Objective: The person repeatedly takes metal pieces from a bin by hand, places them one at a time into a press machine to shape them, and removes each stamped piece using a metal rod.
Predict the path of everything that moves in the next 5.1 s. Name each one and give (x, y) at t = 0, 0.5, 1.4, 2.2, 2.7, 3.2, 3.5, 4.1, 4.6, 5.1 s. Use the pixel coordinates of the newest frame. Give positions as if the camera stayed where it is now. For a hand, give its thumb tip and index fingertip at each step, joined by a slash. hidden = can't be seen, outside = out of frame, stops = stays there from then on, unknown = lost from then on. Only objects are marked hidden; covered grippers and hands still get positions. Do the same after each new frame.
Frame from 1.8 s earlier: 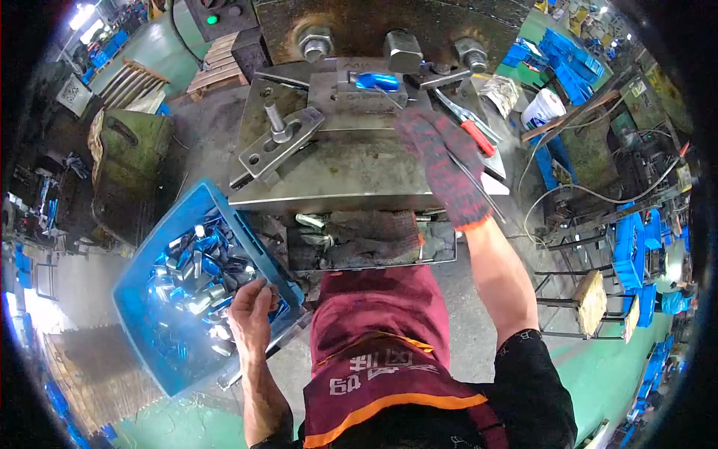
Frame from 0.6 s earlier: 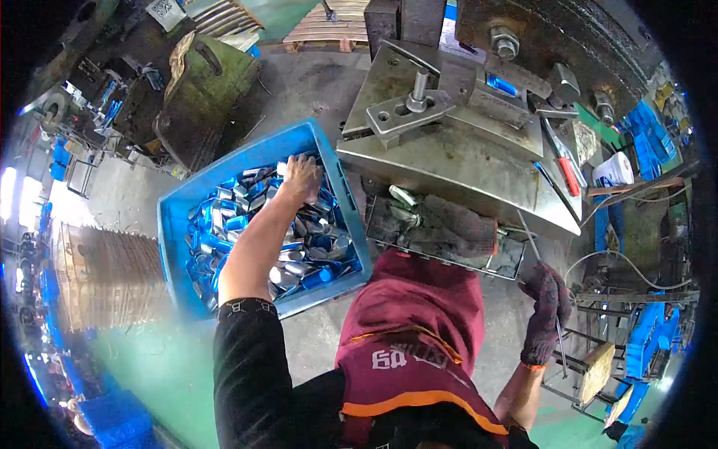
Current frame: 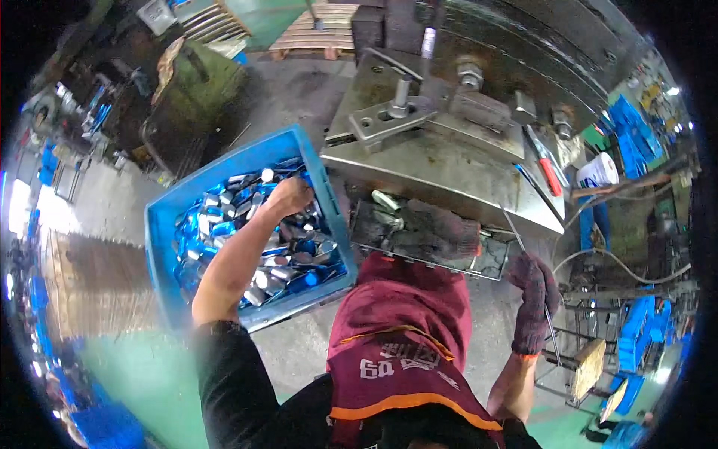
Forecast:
thin metal rod: (538, 283) (550, 154) (530, 276) (532, 271) (530, 261) (530, 168) (543, 199) (545, 288) (543, 157) (526, 231)
left hand: (309, 193)/(305, 196) (299, 240)/(307, 230) (258, 239)/(260, 233) (464, 91)/(455, 89) (380, 192)/(379, 186) (327, 247)/(326, 239) (334, 250)/(330, 241) (276, 169)/(256, 173) (237, 239)/(236, 229) (337, 191)/(320, 194)
right hand: (536, 273)/(530, 259) (535, 131)/(520, 129) (517, 262)/(521, 246) (528, 263)/(522, 246) (526, 246)/(520, 229) (514, 149)/(511, 135) (536, 175)/(526, 157) (546, 268)/(537, 250) (526, 135)/(513, 126) (510, 222)/(508, 211)

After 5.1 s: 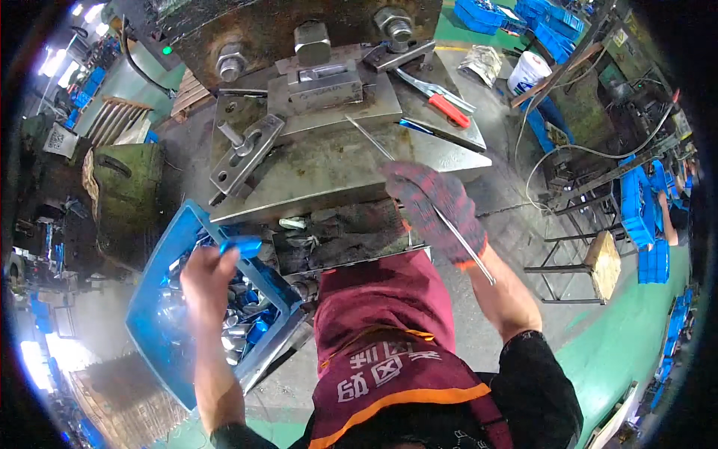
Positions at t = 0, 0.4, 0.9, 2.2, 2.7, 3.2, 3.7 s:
thin metal rod: (425, 198) (464, 238) (458, 242) (436, 230) (411, 93) (426, 226) (442, 244)
blue metal piece: (241, 247) (317, 77) (314, 73) hidden (317, 73) hidden hidden
left hand: (232, 251)/(223, 259) (302, 81)/(297, 82) (227, 251)/(225, 243) (204, 285)/(204, 280) (215, 294)/(211, 286) (200, 292)/(193, 281) (232, 205)/(227, 207)
right hand: (402, 198)/(390, 190) (449, 237)/(440, 214) (440, 230)/(427, 217) (428, 225)/(414, 208) (364, 80)/(352, 77) (396, 223)/(388, 205) (423, 231)/(412, 214)

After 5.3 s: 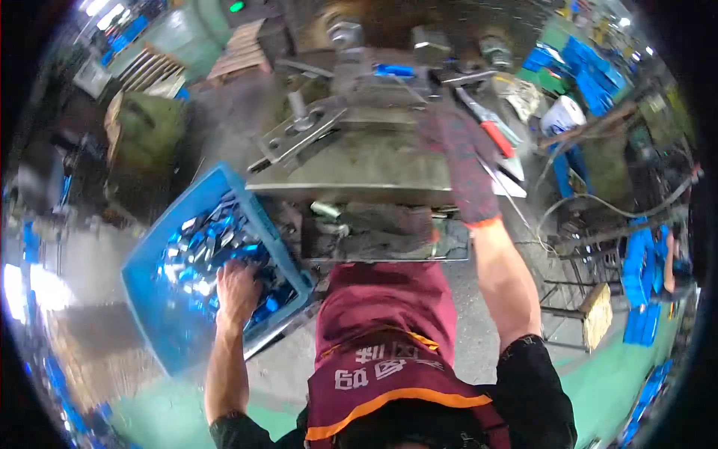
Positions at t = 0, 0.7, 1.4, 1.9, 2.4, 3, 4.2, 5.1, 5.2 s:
thin metal rod: (471, 153) (499, 291) (490, 289) (476, 283) (491, 234) (490, 214) (484, 184) (493, 251) (492, 256)
blue metal piece: hidden hidden (200, 242) (339, 282) (342, 272) (339, 265) (394, 68) stops
left hand: (257, 282)/(258, 269) (197, 267)/(193, 264) (201, 241)/(204, 249) (321, 275)/(332, 277) (324, 271)/(325, 270) (319, 266)/(320, 267) (372, 81)/(366, 78) (248, 249)/(240, 242) (251, 250)/(237, 245)
right hand: (446, 125)/(433, 113) (498, 280)/(488, 261) (483, 285)/(473, 269) (461, 278)/(455, 259) (481, 227)/(468, 206) (480, 203)/(464, 185) (469, 180)/(459, 162) (494, 245)/(479, 222) (492, 254)/(479, 231)

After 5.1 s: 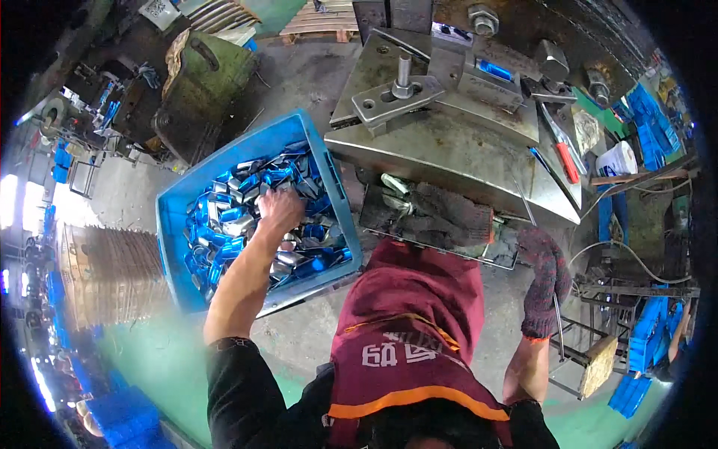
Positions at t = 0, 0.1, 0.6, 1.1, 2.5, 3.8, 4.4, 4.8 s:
thin metal rod: (546, 265) (543, 270) (538, 283) (554, 229) (552, 152) (556, 194) (556, 272) (565, 270)
left hand: (299, 205)/(292, 196) (302, 207)/(288, 199) (277, 199)/(268, 191) (289, 210)/(286, 205) (408, 157)/(408, 152) (365, 242)/(365, 232) (296, 156)/(293, 151) (290, 180)/(290, 170)
right hand: (550, 259)/(539, 234) (546, 267)/(537, 243) (542, 279)/(533, 254) (548, 218)/(538, 196) (535, 131)/(533, 115) (534, 153)/(526, 130) (561, 263)/(552, 246) (566, 257)/(557, 238)

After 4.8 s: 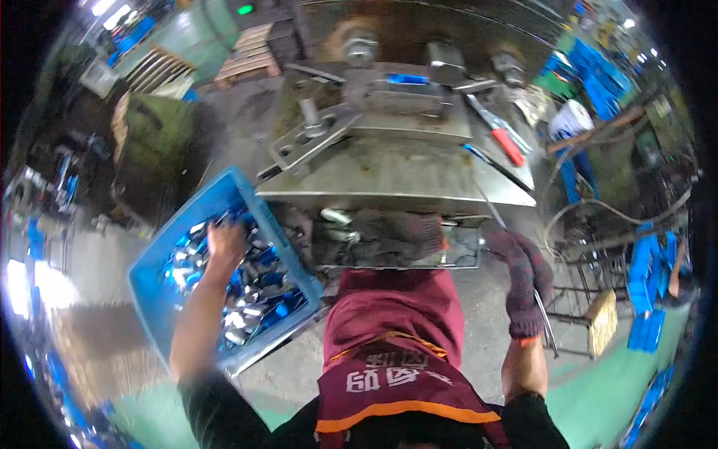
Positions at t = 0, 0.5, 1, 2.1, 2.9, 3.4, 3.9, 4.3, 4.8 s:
thin metal rod: (522, 265) (487, 119) (503, 206) (509, 270) (487, 127) (475, 218) (504, 260) (493, 260) (485, 263)
blue metal piece: hidden hidden (344, 146) (399, 85) (405, 78) (464, 77) (464, 77) (464, 77) hidden
blue metal piece: hidden hidden hidden hidden hidden hidden (339, 226) (393, 95) (401, 80)
left hand: (241, 235)/(239, 226) (215, 275)/(209, 268) (323, 141)/(319, 148) (241, 221)/(237, 214) (212, 272)/(209, 267) (213, 272)/(215, 271) (325, 225)/(308, 226) (375, 100)/(367, 96) (334, 162)/(331, 149)
right hand: (519, 252)/(507, 234) (461, 92)/(442, 92) (492, 201)/(485, 182) (505, 258)/(496, 239) (466, 109)/(448, 102) (457, 209)/(452, 189) (484, 256)/(481, 235) (481, 255)/(474, 236) (474, 257)/(467, 239)

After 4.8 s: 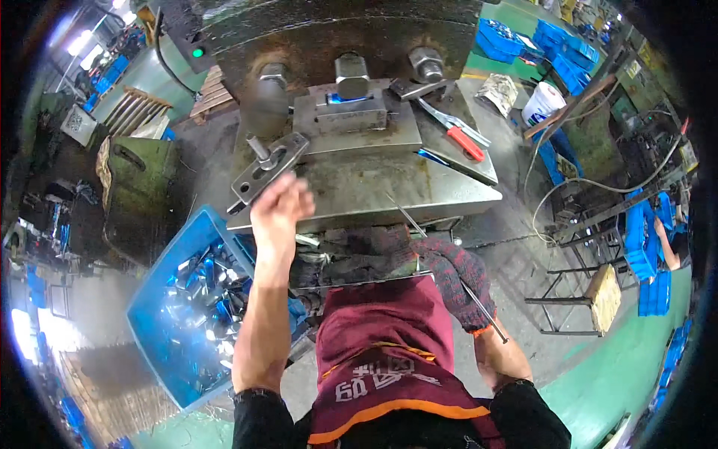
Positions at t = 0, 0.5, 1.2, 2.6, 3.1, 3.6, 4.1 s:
thin metal rod: (450, 267) (412, 146) (483, 270) (431, 125) (442, 201) (460, 223) (481, 266)
blue metal piece: hidden hidden hidden (233, 287) (342, 100) (344, 100) hidden
left hand: (293, 189)/(292, 177) (264, 305)/(267, 296) (238, 263)/(240, 251) (218, 288)/(219, 296) (330, 102)/(326, 102) (228, 251)/(227, 246) (253, 277)/(259, 263)
right hand: (437, 262)/(428, 245) (383, 132)/(377, 116) (477, 262)/(468, 245) (393, 107)/(378, 107) (423, 201)/(416, 181) (471, 217)/(439, 197) (478, 264)/(470, 241)

